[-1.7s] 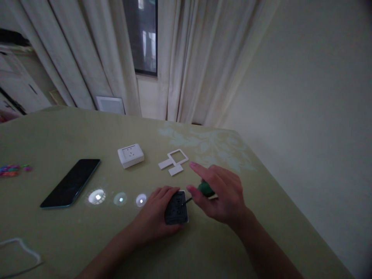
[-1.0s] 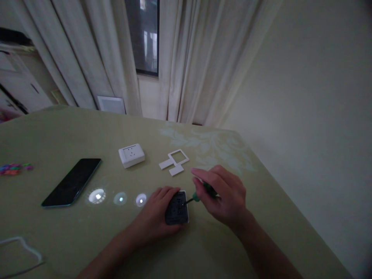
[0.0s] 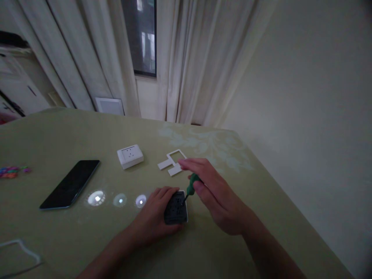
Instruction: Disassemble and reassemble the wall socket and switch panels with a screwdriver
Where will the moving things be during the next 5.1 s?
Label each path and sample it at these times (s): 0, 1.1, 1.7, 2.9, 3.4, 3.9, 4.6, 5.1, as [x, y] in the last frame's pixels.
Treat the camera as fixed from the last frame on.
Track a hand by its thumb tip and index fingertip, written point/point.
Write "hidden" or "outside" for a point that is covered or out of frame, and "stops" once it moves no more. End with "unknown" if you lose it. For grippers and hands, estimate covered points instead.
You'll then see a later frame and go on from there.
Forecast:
green-handled screwdriver: [192, 184] [197, 188] [195, 184] [216, 191] [219, 189] [216, 190] [213, 193] [200, 201]
switch box with dark inner panel: [176, 208] [176, 208] [177, 208] [182, 222] stops
white switch rocker: [164, 164] [164, 164] [164, 164] [163, 182] [178, 216] [180, 219] [181, 221] [180, 223]
left hand: [177, 223]/[181, 192] [176, 222]/[181, 191] [176, 221]/[182, 192] [158, 184]/[162, 175] [172, 200]/[170, 196] [175, 204]/[173, 208] [180, 214]/[183, 202] [180, 210]/[185, 206]
right hand: [194, 183]/[181, 164] [200, 188]/[186, 170] [194, 191]/[189, 178] [218, 188]/[215, 185] [220, 186]/[218, 184] [217, 187]/[214, 185] [214, 188]/[211, 187] [189, 221]/[188, 214]

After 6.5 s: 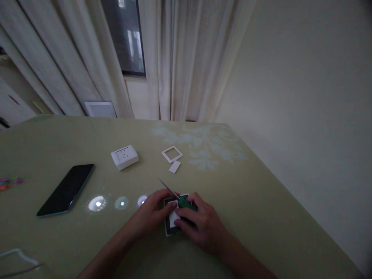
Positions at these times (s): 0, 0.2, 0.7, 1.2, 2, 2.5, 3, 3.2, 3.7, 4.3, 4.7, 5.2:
green-handled screwdriver: [183, 202] [182, 202] [182, 199] [180, 200] [194, 186] [200, 183] [196, 189] [196, 187] [196, 189] [192, 190] stops
white switch rocker: [175, 167] [175, 167] [175, 167] [175, 167] [175, 167] [170, 179] [181, 196] [184, 201] [184, 209] [183, 213] stops
left hand: [176, 202]/[179, 198] [177, 202]/[180, 196] [178, 202]/[179, 199] [179, 201]/[179, 197] [167, 171]/[168, 170] [168, 180]/[170, 176] [180, 195]/[179, 188] [185, 200]/[183, 189] [182, 202]/[184, 197] [183, 202]/[186, 197] stops
right hand: [176, 222]/[176, 216] [173, 225]/[175, 216] [173, 221]/[174, 210] [171, 224]/[172, 212] [188, 191]/[183, 190] [196, 188]/[190, 186] [190, 205]/[187, 195] [188, 202]/[186, 193] [186, 205]/[187, 195] [183, 217]/[184, 194] [182, 211]/[183, 193] [183, 208]/[184, 192]

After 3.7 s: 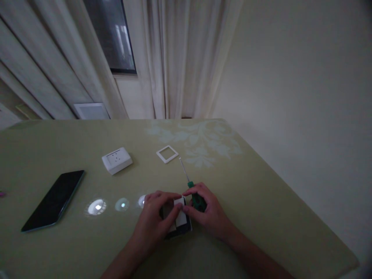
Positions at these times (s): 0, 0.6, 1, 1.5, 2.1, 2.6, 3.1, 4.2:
right hand: [183, 207]/[183, 196] [180, 219]/[181, 196] [179, 213]/[180, 195] [179, 210]/[180, 193] [181, 206]/[181, 194] stops

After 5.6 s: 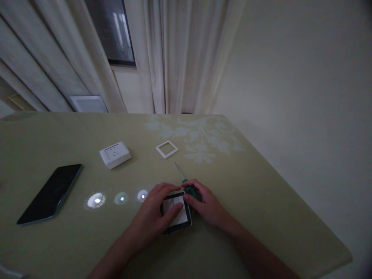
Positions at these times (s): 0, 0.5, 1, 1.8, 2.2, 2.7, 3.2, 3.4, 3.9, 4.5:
green-handled screwdriver: [187, 186] [187, 186] [187, 186] [187, 186] [187, 186] [186, 188] [181, 195] [183, 192] stops
switch box with dark inner panel: [176, 212] [176, 212] [177, 211] [178, 211] [177, 210] [175, 213] [170, 233] [171, 223] [170, 219] [171, 218]
white switch rocker: [170, 212] [169, 213] [170, 212] [171, 211] [171, 211] [169, 213] [165, 235] [165, 226] [165, 221] [165, 219]
white switch rocker: [181, 211] [180, 211] [180, 209] [181, 209] [181, 209] [180, 212] [176, 229] [177, 220] [176, 215] [176, 214]
left hand: [180, 204]/[183, 191] [181, 222]/[186, 197] [182, 224]/[183, 196] [182, 221]/[181, 197] [182, 224]/[181, 196] [182, 207]/[183, 193] [178, 224]/[178, 205] [179, 216]/[179, 196] [175, 209]/[178, 195] [177, 210]/[176, 198]
right hand: [183, 195]/[181, 188] [183, 195]/[182, 188] [183, 197]/[182, 188] [184, 197]/[182, 189] [184, 197]/[182, 188] [182, 205]/[181, 191] [178, 216]/[175, 200] [178, 214]/[178, 195] [176, 215]/[177, 195] [174, 215]/[176, 195]

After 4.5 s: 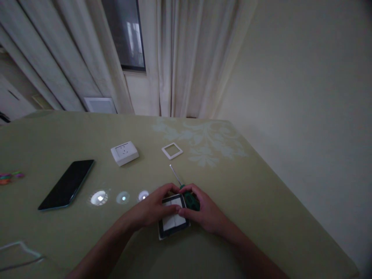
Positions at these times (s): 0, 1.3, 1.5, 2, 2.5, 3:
green-handled screwdriver: [185, 191] [198, 180] [200, 180] [199, 181] [198, 182] hidden
switch box with dark inner panel: [174, 215] [173, 216] [173, 216] [173, 216] [173, 215] [206, 176]
white switch rocker: [169, 216] [167, 213] [167, 213] [167, 213] [167, 213] [202, 174]
white switch rocker: [179, 212] [178, 211] [178, 211] [178, 211] [178, 211] [209, 173]
white square switch frame: [172, 150] [173, 151] [173, 160] [174, 204] [175, 218] [210, 176]
left hand: [180, 208]/[180, 198] [178, 165]/[175, 156] unknown
right hand: [178, 213]/[180, 195] [194, 181]/[194, 175] stops

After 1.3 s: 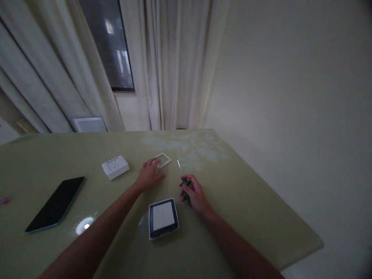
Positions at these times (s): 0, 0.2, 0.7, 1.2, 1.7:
switch box with dark inner panel: [163, 219] [163, 219] [163, 219] [163, 219] [194, 180]
white switch rocker: [158, 217] [158, 217] [158, 217] [158, 218] [190, 179]
white switch rocker: [168, 214] [168, 214] [168, 214] [168, 215] [196, 177]
white square switch frame: [162, 160] [161, 167] [161, 204] [163, 218] [195, 178]

